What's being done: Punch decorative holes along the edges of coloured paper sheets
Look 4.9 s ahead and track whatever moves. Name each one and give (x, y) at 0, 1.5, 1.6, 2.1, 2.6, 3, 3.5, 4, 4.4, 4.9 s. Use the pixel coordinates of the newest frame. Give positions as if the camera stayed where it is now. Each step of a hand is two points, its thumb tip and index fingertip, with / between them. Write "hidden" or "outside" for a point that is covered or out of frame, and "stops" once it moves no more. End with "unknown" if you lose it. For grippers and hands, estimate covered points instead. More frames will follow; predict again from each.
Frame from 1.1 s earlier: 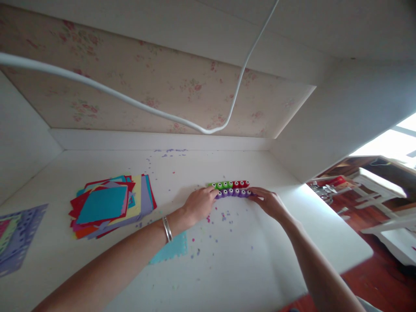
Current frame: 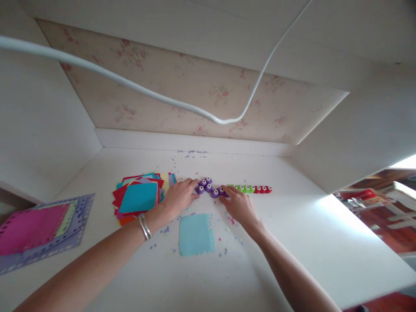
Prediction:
row of purple craft punches: (209, 188) (202, 168) (202, 167) (197, 165) (196, 160) (194, 159) (201, 161) (193, 157) stops
left hand: (199, 194)/(199, 182) (190, 159)/(188, 156) (188, 160)/(187, 153) (187, 159)/(187, 153) (189, 158)/(191, 155) (187, 158)/(189, 158) (190, 157)/(193, 156) (193, 178)/(196, 175) (204, 181)/(207, 178) (181, 166)/(183, 165)
right hand: (223, 197)/(221, 186) (207, 168)/(210, 167) (208, 168)/(210, 165) (196, 171)/(195, 169) (195, 163)/(194, 162) (195, 158)/(192, 157) (208, 161)/(202, 160) (200, 158)/(196, 155) (212, 167)/(207, 166) (207, 157)/(204, 157)

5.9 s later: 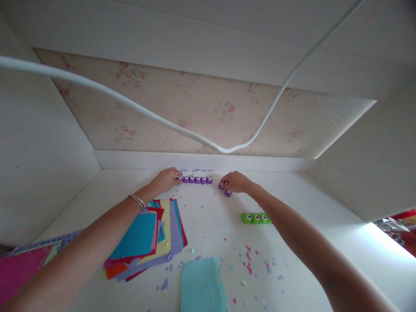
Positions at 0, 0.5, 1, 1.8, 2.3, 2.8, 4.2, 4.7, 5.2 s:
row of purple craft punches: (197, 179) (198, 180) (200, 179) (205, 179) stops
row of green and red craft punches: (257, 218) (257, 218) (257, 218) (257, 218) (257, 218) (257, 218) (269, 223) (268, 223) (234, 218)
red craft punch: (291, 219) (291, 219) (291, 219) (291, 219) (291, 219) (291, 219) (291, 219) (285, 219) (252, 214)
red craft punch: (284, 218) (284, 218) (284, 218) (284, 218) (284, 218) (284, 218) (284, 218) (278, 219) (247, 213)
left hand: (181, 181)/(182, 176) (181, 181)/(183, 178) (182, 182)/(184, 178) (187, 182)/(188, 180) (186, 179)/(189, 176) (190, 179)/(194, 174) (249, 230)/(249, 213) (249, 226)/(250, 221) (227, 224)/(218, 216)
right hand: (223, 186)/(222, 186) (218, 178)/(215, 171) (233, 189)/(226, 186) (225, 181)/(222, 178) (222, 184)/(219, 176) (221, 181)/(218, 177) (298, 229)/(287, 209) (276, 223)/(271, 216) (245, 217)/(243, 213)

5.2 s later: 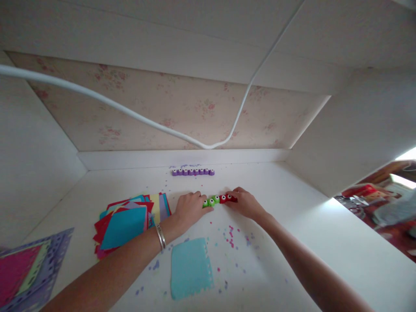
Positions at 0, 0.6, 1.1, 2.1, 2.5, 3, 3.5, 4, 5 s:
row of green and red craft punches: (215, 200) (197, 190) (191, 179) (187, 178) stops
red craft punch: (234, 198) (215, 189) (206, 178) (209, 180) (209, 176) stops
red craft punch: (229, 198) (210, 189) (202, 178) stops
left hand: (212, 208)/(204, 203) (192, 194)/(186, 192) (185, 183)/(180, 181) (186, 192)/(185, 194) (187, 189)/(188, 189) (187, 186)/(187, 188) (202, 189)/(202, 191) (204, 187)/(205, 186) (193, 186)/(194, 187)
right hand: (227, 201)/(226, 199) (208, 193)/(209, 191) (199, 181)/(201, 180) (207, 182)/(205, 179) (208, 177)/(206, 174) (216, 176)/(212, 175) (209, 175)/(208, 176) stops

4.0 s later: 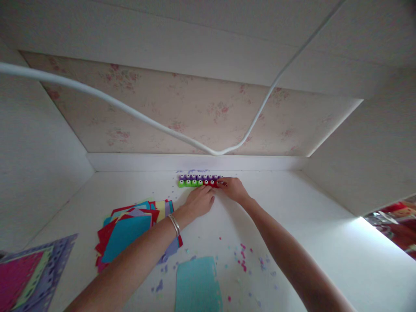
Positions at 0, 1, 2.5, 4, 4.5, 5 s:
red craft punch: (218, 184) (218, 184) (222, 240) (228, 256) (226, 258) (224, 257)
light blue paper sheet: (198, 285) (198, 285) (204, 282) (203, 268) stops
left hand: (214, 197)/(215, 196) (202, 195)/(203, 196) (210, 301)/(204, 274) (204, 267)/(202, 256) (203, 264)/(201, 260) (204, 265)/(201, 263)
right hand: (219, 183)/(215, 184) (219, 185)/(218, 186) (226, 242)/(222, 235) (231, 261)/(226, 254) (228, 263)/(224, 255) (226, 264)/(222, 255)

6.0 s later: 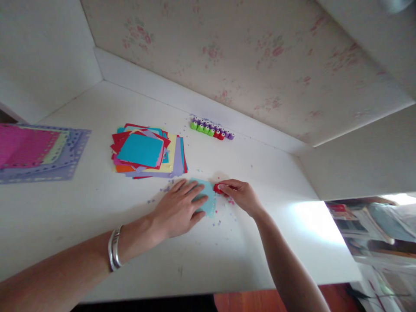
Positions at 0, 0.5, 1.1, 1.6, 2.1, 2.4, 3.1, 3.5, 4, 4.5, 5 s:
red craft punch: (218, 188) (216, 188) (216, 188) (217, 186) (220, 183) (222, 184) (233, 188) (236, 185) (241, 187) (231, 184) (232, 185)
light blue paper sheet: (203, 198) (200, 198) (201, 197) (202, 196) (202, 192) (201, 191) (210, 205) (209, 212) (214, 206) (212, 199) (204, 197)
left hand: (205, 213)/(209, 200) (203, 213)/(207, 200) (204, 212)/(207, 199) (205, 211)/(208, 197) (204, 208)/(209, 195) (206, 204)/(211, 192) (217, 191)/(218, 185) (213, 188)/(213, 191) (221, 186)/(221, 186) (217, 192)/(220, 191) (200, 204)/(204, 200)
right hand: (221, 186)/(218, 186) (218, 186)/(216, 186) (217, 187)/(219, 189) (218, 185)/(219, 187) (222, 188)/(219, 184) (221, 189)/(215, 184) (230, 192)/(223, 187) (234, 190)/(229, 181) (242, 187)/(233, 187) (231, 188)/(223, 181) (234, 188)/(226, 185)

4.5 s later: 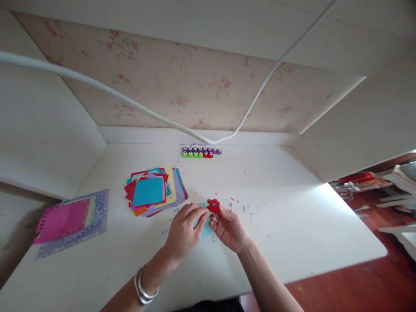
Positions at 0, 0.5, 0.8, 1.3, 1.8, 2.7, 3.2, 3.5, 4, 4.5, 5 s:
red craft punch: (214, 206) (217, 205) (243, 192) (253, 185) stops
red craft punch: (211, 155) (211, 155) (211, 155) (211, 155) (211, 155) (210, 154) (221, 177) (224, 201) (218, 203) (215, 205) (215, 206)
light blue paper sheet: (203, 221) (202, 218) (202, 214) (200, 212) (198, 206) (201, 206) (201, 207) (203, 206) (200, 203) stops
left hand: (205, 215)/(209, 213) (200, 225)/(203, 220) (198, 221)/(203, 217) (200, 222)/(203, 214) (199, 220)/(202, 213) (198, 221)/(201, 212) (195, 212)/(192, 203) (201, 211)/(195, 197) (197, 207)/(194, 198) (195, 203)/(192, 206) (195, 203)/(192, 203)
right hand: (217, 207)/(212, 203) (222, 206)/(217, 203) (244, 194)/(244, 191) (256, 189)/(259, 181) (216, 209)/(210, 207) (216, 160)/(209, 151) (224, 178)/(220, 176) (226, 202)/(226, 195) (221, 204)/(218, 199) (219, 208)/(216, 201) (217, 209)/(213, 202)

